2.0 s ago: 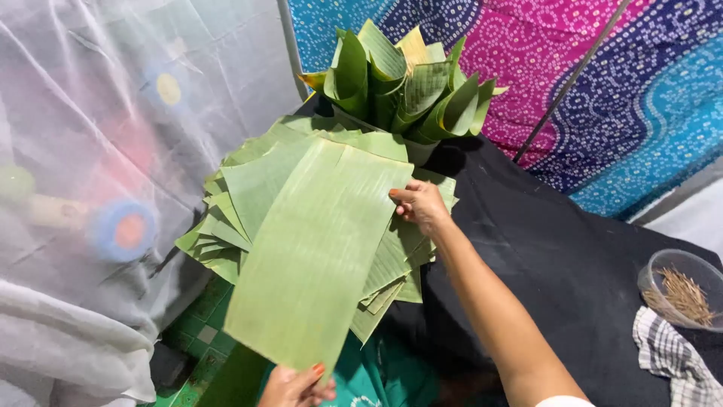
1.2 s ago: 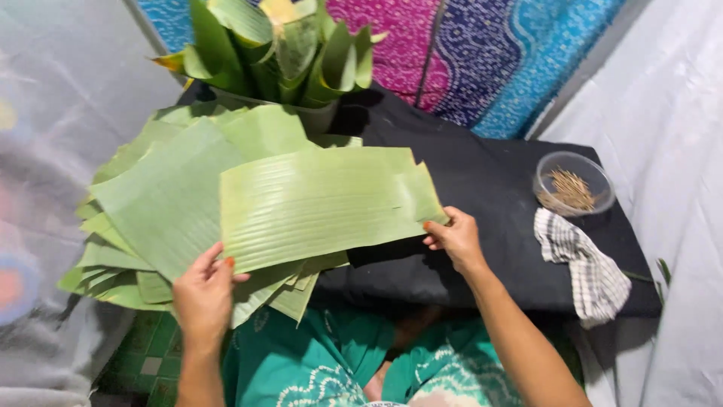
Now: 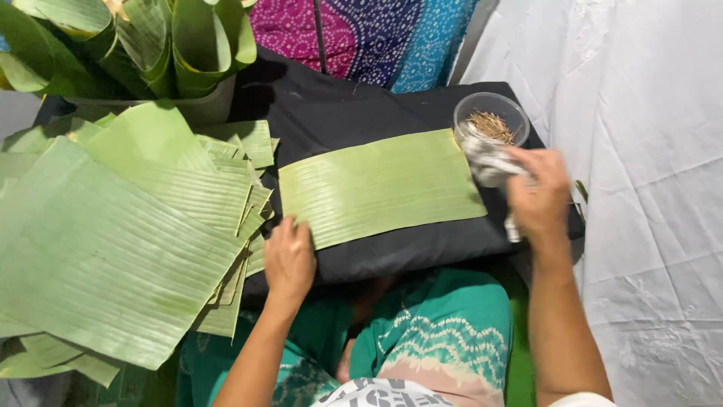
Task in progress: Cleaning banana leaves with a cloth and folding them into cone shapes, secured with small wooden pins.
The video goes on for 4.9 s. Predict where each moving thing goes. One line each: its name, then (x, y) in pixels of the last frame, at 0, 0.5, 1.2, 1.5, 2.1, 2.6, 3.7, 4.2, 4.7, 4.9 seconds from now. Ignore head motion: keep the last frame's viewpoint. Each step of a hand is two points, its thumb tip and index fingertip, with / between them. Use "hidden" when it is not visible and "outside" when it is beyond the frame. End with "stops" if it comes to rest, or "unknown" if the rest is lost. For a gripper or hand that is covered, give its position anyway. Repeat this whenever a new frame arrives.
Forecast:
banana leaf sheet: (380, 188) (380, 188) (380, 188) (380, 188) (373, 188) (406, 194) (379, 215) (419, 181) (392, 201) (392, 201)
checkered cloth: (497, 167) (344, 168) (379, 183) (475, 174) (515, 119) (377, 189) (525, 198) (556, 201) (563, 206) (563, 206)
left hand: (303, 237)/(305, 231) (335, 231)/(317, 204) (338, 233)/(316, 206) (342, 252)/(331, 212) (294, 161)/(311, 150) (347, 236)/(324, 208) (305, 193)/(301, 183) (334, 246)/(348, 231) (307, 254)/(314, 246) (304, 256)/(312, 244)
right hand: (520, 183)/(504, 150) (333, 194)/(319, 176) (359, 209)/(346, 190) (466, 185)/(443, 171) (517, 165)/(503, 128) (354, 208)/(340, 189) (532, 206)/(508, 204) (560, 204)/(536, 197) (492, 230)/(501, 204) (488, 234)/(500, 209)

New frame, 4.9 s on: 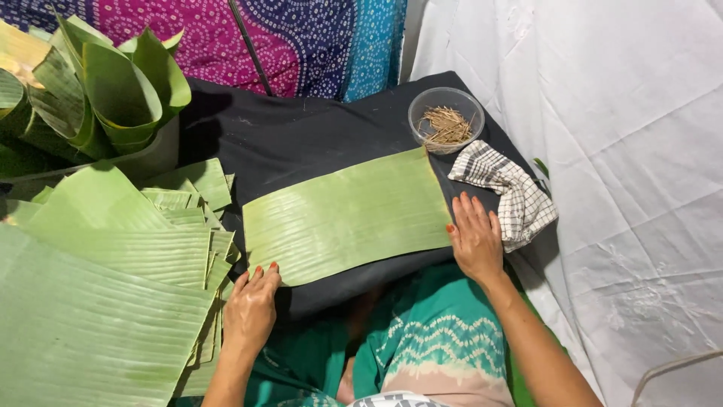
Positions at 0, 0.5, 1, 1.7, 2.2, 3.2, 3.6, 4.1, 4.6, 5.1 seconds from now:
clear plastic tub of pins: (445, 120) (445, 120) (445, 120) (445, 120) (418, 130) (436, 100) (437, 107) (448, 101) stops
left hand: (269, 290)/(275, 275) (320, 231)/(308, 202) (318, 212)/(307, 198) (315, 189)/(300, 171) (324, 186)/(309, 165) (335, 212)/(325, 189) (336, 213)/(323, 193) (314, 198)/(304, 178) (281, 206)/(278, 200) (284, 219)/(287, 220)
right hand: (449, 227)/(456, 200) (473, 151)/(478, 151) (478, 104)/(467, 115) (481, 109)/(479, 109) (441, 115)/(433, 95) (358, 212)/(349, 187) (457, 126)/(450, 133) (441, 134)/(427, 137) (390, 218)/(386, 190) (424, 155)/(400, 176)

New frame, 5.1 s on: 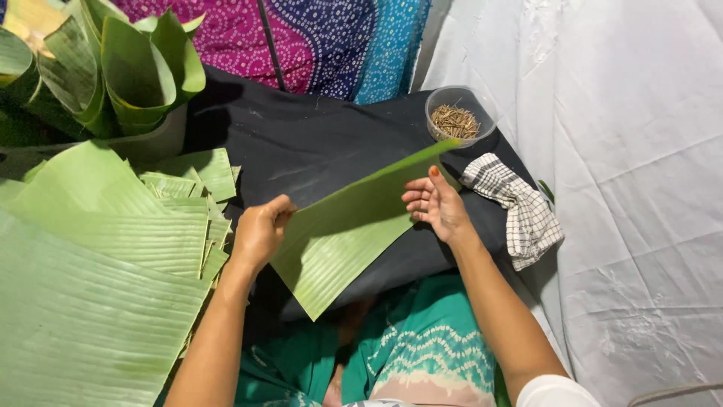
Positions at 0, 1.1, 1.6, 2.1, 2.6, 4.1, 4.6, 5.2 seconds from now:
banana leaf sheet: (352, 226) (367, 243) (368, 238) (365, 234) (355, 241) (363, 232) stops
left hand: (289, 217)/(292, 218) (323, 200)/(331, 198) (329, 199)/(335, 191) (323, 194)/(330, 185) (315, 204)/(325, 194) (305, 201)/(313, 193) stops
right hand: (436, 166)/(408, 185) (373, 198)/(374, 194) (372, 197)/(374, 193) (389, 200)/(389, 195) (396, 217)/(394, 206) (392, 216)/(389, 197) (394, 211)/(386, 185) (386, 224)/(377, 201)

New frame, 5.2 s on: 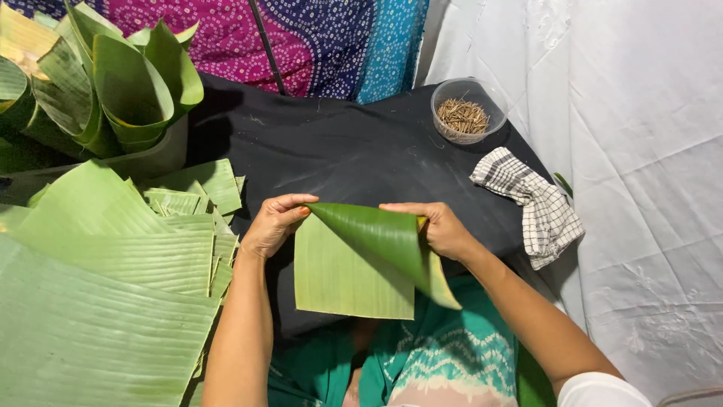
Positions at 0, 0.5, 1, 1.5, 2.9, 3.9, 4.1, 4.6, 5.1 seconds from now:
banana leaf sheet: (371, 249) (373, 253) (380, 251) (393, 277) (383, 256) (359, 223) (367, 215) (385, 209) (378, 196)
left hand: (308, 210)/(313, 198) (307, 212)/(313, 204) (318, 229)/(323, 216) (354, 290)/(371, 269) (358, 317)/(350, 308) (368, 329)/(370, 320) (396, 311)/(368, 310) (381, 272)/(375, 261) (388, 288)/(379, 281)
right hand: (396, 231)/(386, 208) (394, 235)/(380, 201) (408, 229)/(391, 216) (398, 244)/(376, 246) (403, 190)/(397, 193) (450, 280)/(410, 178) (352, 312)/(358, 259) (348, 252)/(372, 209) (342, 247)/(359, 223)

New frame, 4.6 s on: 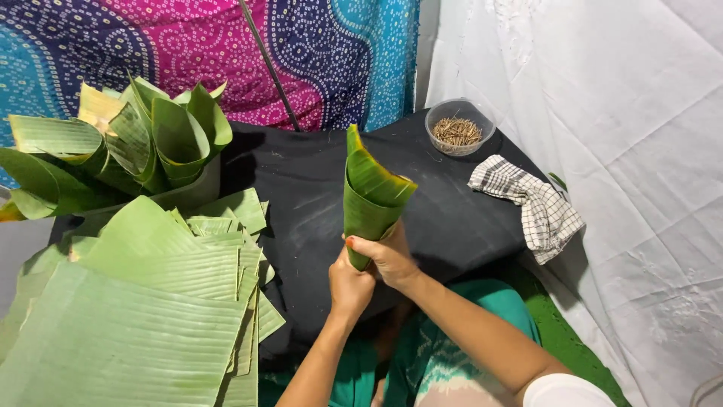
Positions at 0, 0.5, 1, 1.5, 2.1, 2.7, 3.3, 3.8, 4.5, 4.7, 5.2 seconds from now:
banana leaf sheet: (371, 208) (364, 199) (360, 203) (340, 235) (333, 240) (324, 231) (333, 211) (333, 216) (334, 222) (331, 220) (316, 200)
thin leaf strip: hidden hidden hidden hidden hidden hidden hidden hidden hidden (372, 180) (355, 319)
left hand: (375, 265)/(369, 256) (384, 280)/(375, 275) (377, 274)/(361, 257) (315, 247)/(315, 229) (331, 259)/(320, 243) (336, 253)/(327, 234) (345, 234)/(335, 223) (339, 235)/(326, 222) (338, 244)/(325, 235) (334, 240)/(322, 231) (318, 218)/(305, 210)
right hand: (339, 244)/(357, 208) (336, 242)/(348, 221) (333, 252)/(346, 233) (370, 281)/(342, 268) (351, 275)/(340, 266) (351, 265)/(351, 249) (348, 217)/(356, 220) (341, 240)/(347, 243) (379, 166)/(385, 160) (376, 187)/(376, 189) (366, 298)/(371, 298)

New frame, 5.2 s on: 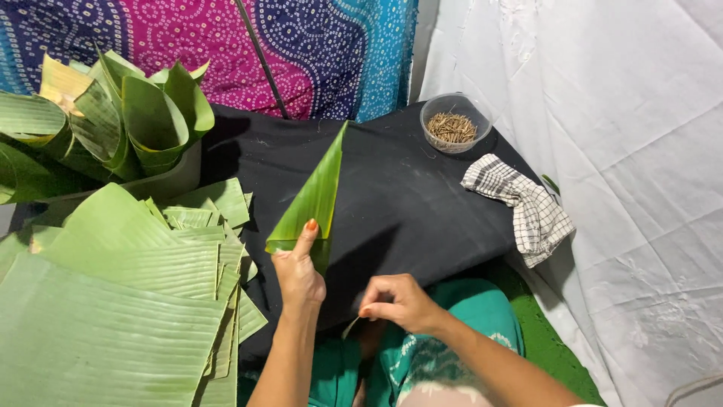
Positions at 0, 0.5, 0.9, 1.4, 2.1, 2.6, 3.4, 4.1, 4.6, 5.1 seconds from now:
banana leaf sheet: (312, 201) (316, 204) (318, 208) (307, 205) (312, 203) (300, 195) (288, 198) (296, 202) (311, 209) (321, 217)
thin leaf strip: (350, 327) (504, 270) hidden hidden hidden hidden hidden hidden hidden hidden
small wooden pin: hidden hidden hidden hidden (440, 121) (327, 196) (303, 208) (311, 214) (331, 222) (341, 229)
left hand: (314, 221)/(300, 211) (318, 226)/(304, 213) (322, 231)/(312, 218) (310, 227)/(302, 219) (315, 222)/(311, 218) (311, 205)/(301, 208) (303, 207)/(293, 208) (309, 219)/(301, 217) (320, 228)/(313, 220) (324, 237)/(318, 227)
right hand: (362, 304)/(367, 305) (520, 254)/(515, 255) (482, 187)/(480, 184) (445, 125)/(434, 121) (444, 124)/(442, 121) (337, 192)/(342, 195) (310, 194)/(313, 207) (316, 208)/(321, 215) (336, 220)/(331, 219) (350, 226)/(344, 227)

